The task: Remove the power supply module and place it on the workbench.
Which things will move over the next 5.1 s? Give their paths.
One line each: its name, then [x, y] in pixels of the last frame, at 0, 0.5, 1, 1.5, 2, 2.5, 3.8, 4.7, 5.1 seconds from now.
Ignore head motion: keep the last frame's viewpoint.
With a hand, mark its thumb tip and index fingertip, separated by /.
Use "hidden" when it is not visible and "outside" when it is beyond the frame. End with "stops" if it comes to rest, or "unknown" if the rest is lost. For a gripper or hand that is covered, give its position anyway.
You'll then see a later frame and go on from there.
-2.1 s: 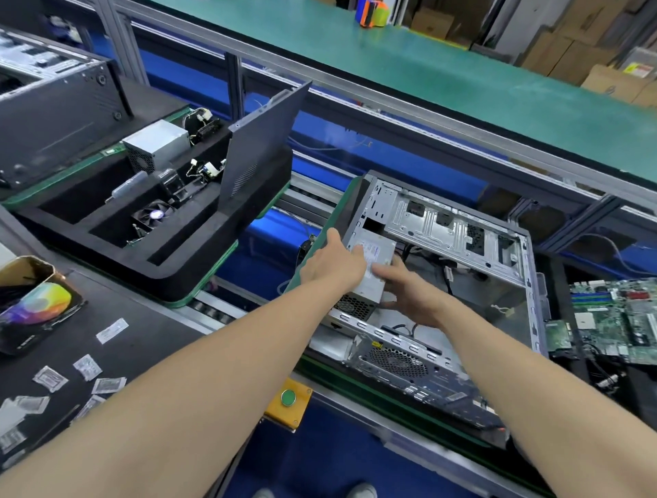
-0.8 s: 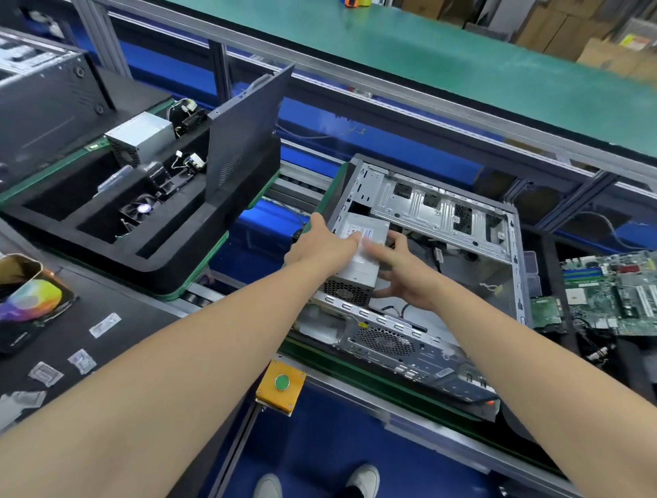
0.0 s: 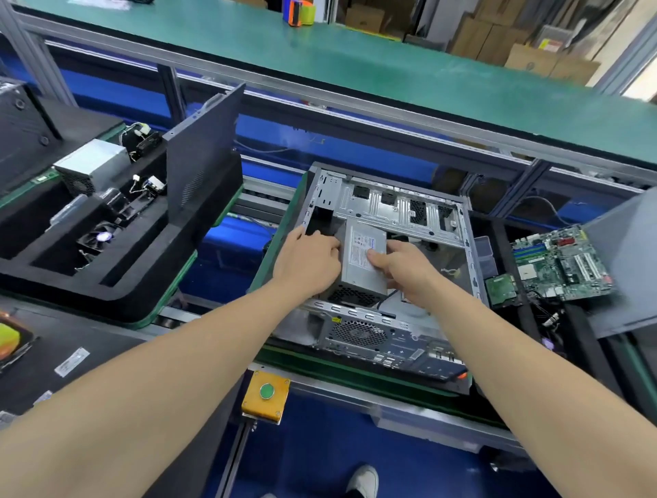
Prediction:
gray power supply with cables: [361, 263] [378, 274] [386, 256] [428, 262] [450, 272] [514, 238] [623, 260] [589, 248] [568, 244]
left hand: [333, 245]/[337, 251] [331, 254]/[356, 253] [322, 240]/[324, 233] [382, 241]/[386, 248] [423, 226]/[433, 213] [555, 239]/[543, 179] [617, 207]/[611, 211] [616, 205]/[599, 209] [562, 207]/[574, 199]
right hand: [367, 252]/[367, 253] [350, 268]/[385, 256] [395, 256]/[388, 201] [456, 276]/[431, 208] [479, 288]/[457, 220] [531, 258]/[539, 189] [605, 250]/outside [585, 232]/[614, 221] [566, 223]/[574, 205]

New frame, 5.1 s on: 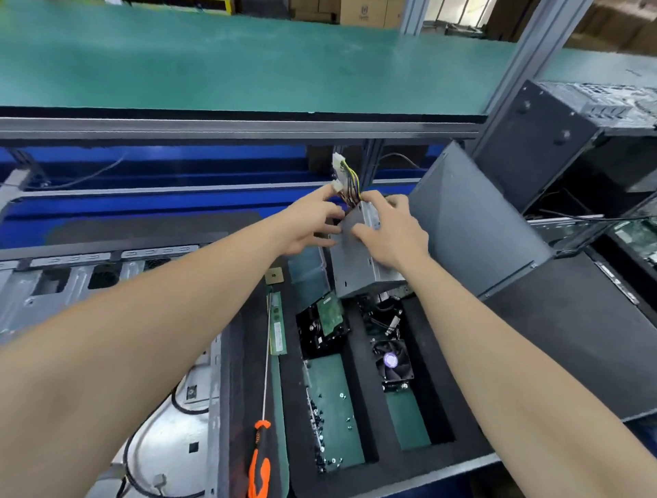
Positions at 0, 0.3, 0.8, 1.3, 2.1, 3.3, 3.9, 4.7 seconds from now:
gray power supply with cables: [364, 252] [369, 242] [370, 237] [332, 223] [355, 220] [331, 232] [319, 242] [310, 255]
small clear plastic box: [309, 273] [309, 273] [312, 280] [296, 252] [310, 258] [328, 371] [335, 368] [335, 368]
left hand: [342, 209]/[353, 194] [305, 247]/[324, 243] [303, 264]/[325, 257] [282, 250]/[298, 257] [300, 221]/[326, 239] [325, 348]/[324, 335] [289, 247]/[301, 221] [301, 251]/[298, 229]
right hand: [356, 226]/[362, 199] [352, 213]/[355, 190] [352, 216]/[351, 194] [321, 200]/[324, 177] [344, 197]/[350, 173] [324, 209]/[328, 184] [302, 214]/[313, 197] [289, 233]/[301, 219]

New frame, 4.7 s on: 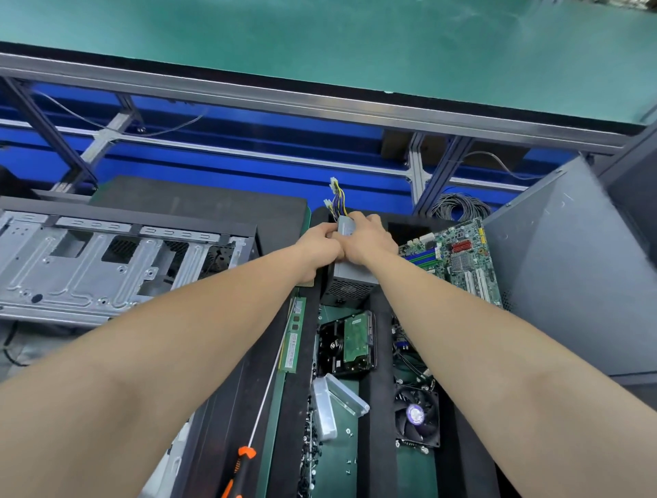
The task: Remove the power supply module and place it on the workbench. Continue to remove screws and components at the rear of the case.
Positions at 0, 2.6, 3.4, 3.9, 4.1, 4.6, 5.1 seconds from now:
orange and black screwdriver: [246, 454] [246, 454] [262, 469] [274, 481] [217, 483] outside outside

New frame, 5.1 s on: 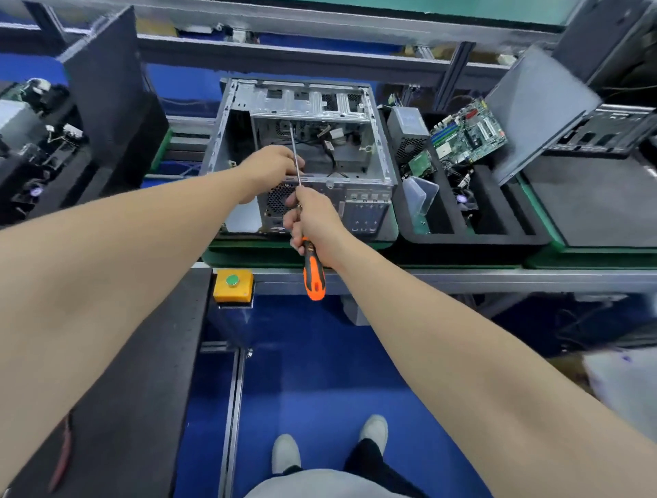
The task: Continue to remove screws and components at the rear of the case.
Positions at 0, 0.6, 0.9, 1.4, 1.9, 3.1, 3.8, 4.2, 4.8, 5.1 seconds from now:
orange and black screwdriver: [307, 242] [312, 301] [318, 315] [321, 328] [326, 330] [327, 331] [326, 331] [328, 331] [346, 324] [333, 328]
left hand: [293, 170]/[305, 170] [302, 173]/[313, 171] [308, 183]/[314, 172] [307, 184]/[310, 174] [307, 184]/[307, 173] [310, 187]/[307, 178] stops
right hand: [298, 202]/[287, 209] [303, 254]/[299, 264] [310, 266]/[304, 278] [310, 282]/[306, 291] [317, 283]/[309, 293] [317, 288]/[309, 294] [318, 288]/[308, 295] [322, 275]/[310, 292] [332, 268]/[331, 288] [317, 263]/[301, 268]

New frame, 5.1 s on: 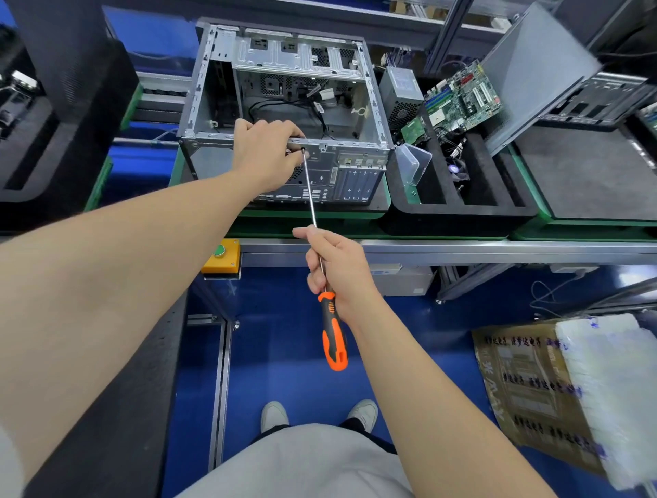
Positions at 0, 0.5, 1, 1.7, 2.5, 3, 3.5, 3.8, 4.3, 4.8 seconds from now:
orange and black screwdriver: [326, 297] [322, 296] [336, 295] [337, 295] [337, 296] [347, 290] [325, 297] [326, 296] [340, 290] [334, 284]
right hand: [310, 230]/[293, 236] [310, 238]/[287, 219] [330, 245]/[321, 233] unknown

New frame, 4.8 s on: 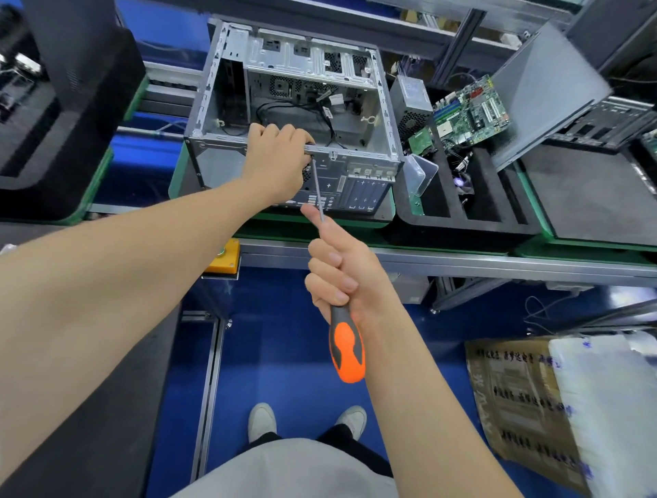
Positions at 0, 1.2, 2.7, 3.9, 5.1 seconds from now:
orange and black screwdriver: [338, 295] [335, 305] [349, 310] hidden [353, 313]
right hand: [321, 225]/[301, 215] [321, 243]/[299, 219] [328, 250]/[310, 242] unknown

